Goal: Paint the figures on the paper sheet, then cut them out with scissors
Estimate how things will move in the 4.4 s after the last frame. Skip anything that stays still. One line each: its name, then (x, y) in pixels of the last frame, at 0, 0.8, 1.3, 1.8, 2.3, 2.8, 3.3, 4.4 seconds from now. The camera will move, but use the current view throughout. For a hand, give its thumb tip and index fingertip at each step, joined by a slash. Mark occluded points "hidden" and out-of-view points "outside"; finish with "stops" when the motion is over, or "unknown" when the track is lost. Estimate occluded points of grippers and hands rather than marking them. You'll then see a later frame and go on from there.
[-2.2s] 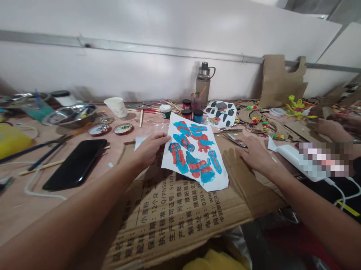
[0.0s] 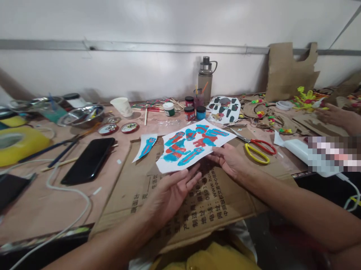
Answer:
scissors with red and yellow handles: (253, 146) (248, 143) (256, 146) (253, 183) (224, 178) (217, 175) (216, 175) (212, 172)
left hand: (189, 168)/(185, 151) (191, 164)/(185, 157) (189, 160)/(189, 152) (186, 158)/(186, 149) (190, 161)/(189, 149) (191, 160)/(192, 150) (192, 161)/(192, 151) (192, 162)/(195, 159)
right hand: (208, 149)/(211, 141) (252, 151)/(249, 148) (260, 151)/(260, 142) (237, 189)/(236, 196) (208, 167)/(212, 185) (205, 167)/(207, 182) (199, 167)/(205, 183) (198, 166)/(206, 184)

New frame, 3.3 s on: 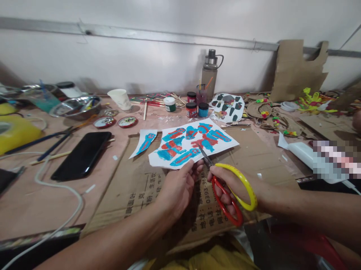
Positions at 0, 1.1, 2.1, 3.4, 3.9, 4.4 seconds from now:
scissors with red and yellow handles: (220, 178) (216, 175) (215, 176) (220, 169) stops
left hand: (193, 161)/(193, 150) (193, 162)/(196, 159) (194, 161)/(199, 161) (188, 164)/(193, 156) (186, 165)/(191, 155) (182, 166)/(187, 155)
right hand: (201, 168)/(207, 185) (200, 167)/(207, 187) (192, 164)/(197, 180) (203, 165)/(211, 175) (203, 166)/(217, 176) (203, 167)/(217, 178)

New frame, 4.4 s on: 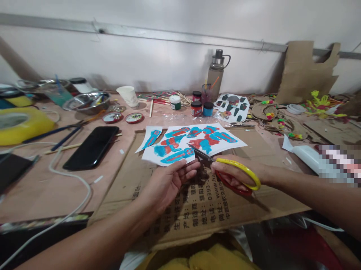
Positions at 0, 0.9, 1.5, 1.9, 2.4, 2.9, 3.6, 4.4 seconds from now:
white paper sheet with blue and red figures: (192, 143) (190, 144) (190, 144) (191, 143) (192, 143) (192, 145) (187, 142) (181, 144)
scissors with red and yellow handles: (222, 166) (219, 165) (221, 166) (222, 166) (222, 168) (225, 172) (251, 191) hidden
left hand: (185, 163)/(190, 153) (185, 163)/(189, 157) (183, 165)/(188, 160) (181, 167)/(187, 161) (181, 169)/(185, 165) (180, 168)/(184, 161) (168, 158)/(165, 150) (163, 151)/(162, 143)
right hand: (206, 165)/(220, 176) (202, 163)/(214, 175) (203, 164)/(221, 177) (205, 168)/(222, 177) (204, 174)/(221, 179) (207, 171)/(220, 186) (230, 180)/(239, 204) unknown

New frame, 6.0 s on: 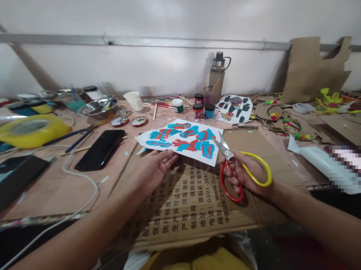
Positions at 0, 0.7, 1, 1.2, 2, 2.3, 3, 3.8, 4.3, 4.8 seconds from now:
white paper sheet with blue and red figures: (183, 140) (184, 141) (178, 139) (180, 139) (180, 134) (180, 133) (180, 134) (187, 138) stops
scissors with red and yellow handles: hidden (233, 151) (229, 129) (230, 131) (226, 135) (226, 135) (225, 136) (230, 133) stops
left hand: (174, 152)/(168, 145) (186, 153)/(176, 143) (171, 147)/(167, 143) (181, 153)/(176, 145) (178, 148)/(175, 142) (180, 152)/(178, 142) (180, 154)/(179, 143) (178, 153)/(181, 149) (142, 132)/(140, 134) (153, 129)/(146, 131)

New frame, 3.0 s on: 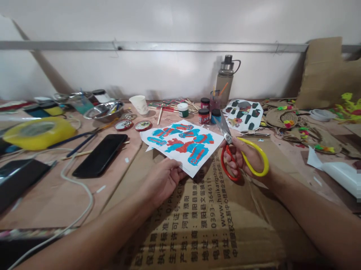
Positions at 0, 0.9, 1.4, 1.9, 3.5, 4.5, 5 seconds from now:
white paper sheet with blue and red figures: (184, 143) (191, 148) (192, 150) (192, 148) (212, 162) (216, 159) (222, 162)
scissors with red and yellow handles: (235, 147) (240, 144) (241, 146) (240, 147) (190, 149) (201, 139) (200, 142)
small paper cutout with one blue and red figure: (149, 149) (149, 149) (149, 149) (149, 149) hidden (181, 146) (159, 167)
left hand: (184, 164)/(183, 152) (182, 163)/(185, 159) (145, 138)/(142, 141) (156, 135)/(149, 137) unknown
right hand: (229, 138)/(219, 148) (236, 130)/(225, 139) (234, 133)/(223, 140) (233, 134)/(221, 144) (178, 159)/(180, 139) (196, 143)/(191, 131) (195, 145)/(190, 133)

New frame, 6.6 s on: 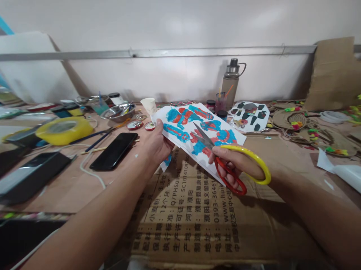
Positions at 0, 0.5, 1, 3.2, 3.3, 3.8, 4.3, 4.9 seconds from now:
white paper sheet with blue and red figures: (199, 137) (199, 136) (199, 136) (202, 145) (201, 145) (201, 144) (202, 142) (199, 138)
scissors with red and yellow handles: (226, 159) (223, 159) (223, 159) (228, 154) (228, 154) (226, 154) (222, 152) (220, 149)
left hand: (161, 118)/(172, 115) (161, 119)/(173, 116) (168, 116)/(175, 117) (179, 144)/(174, 134) (179, 144)/(175, 134) (181, 143)/(176, 134) (182, 143)/(177, 133) (182, 143)/(179, 132)
right hand: (204, 147)/(211, 165) (204, 149)/(209, 168) (205, 153)/(214, 170) (206, 159)/(225, 169) (207, 155)/(220, 169) (209, 152)/(225, 174) (204, 151)/(212, 166) (201, 145)/(214, 163)

